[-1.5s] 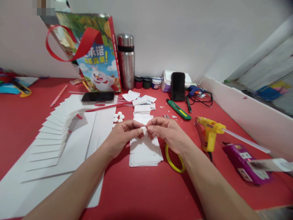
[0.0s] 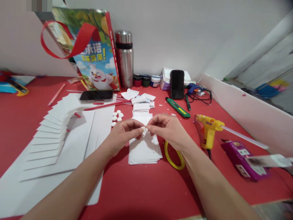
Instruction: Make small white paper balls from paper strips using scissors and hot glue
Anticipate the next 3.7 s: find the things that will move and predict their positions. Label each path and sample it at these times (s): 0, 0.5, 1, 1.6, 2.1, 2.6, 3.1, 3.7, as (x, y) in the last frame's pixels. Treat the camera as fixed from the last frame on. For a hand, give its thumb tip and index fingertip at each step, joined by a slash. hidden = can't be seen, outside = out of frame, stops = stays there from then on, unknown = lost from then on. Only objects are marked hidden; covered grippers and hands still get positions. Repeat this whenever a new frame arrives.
small white paper ball: (145, 130) (140, 125) (140, 125) (142, 126) (143, 128) (143, 130) (143, 129) (144, 127)
left hand: (145, 129)/(145, 129) (141, 124)/(142, 123) (142, 125)/(142, 124) (144, 126)/(144, 123) (144, 129)/(146, 124) (144, 130)/(146, 128) (144, 129)/(145, 127) (143, 128)/(146, 124)
right hand: (147, 127)/(149, 128) (147, 124)/(147, 124) (148, 126)/(145, 127) (153, 120)/(153, 120) (146, 125)/(149, 125) (145, 127)/(148, 127) (146, 124)/(149, 125) (148, 124)/(150, 126)

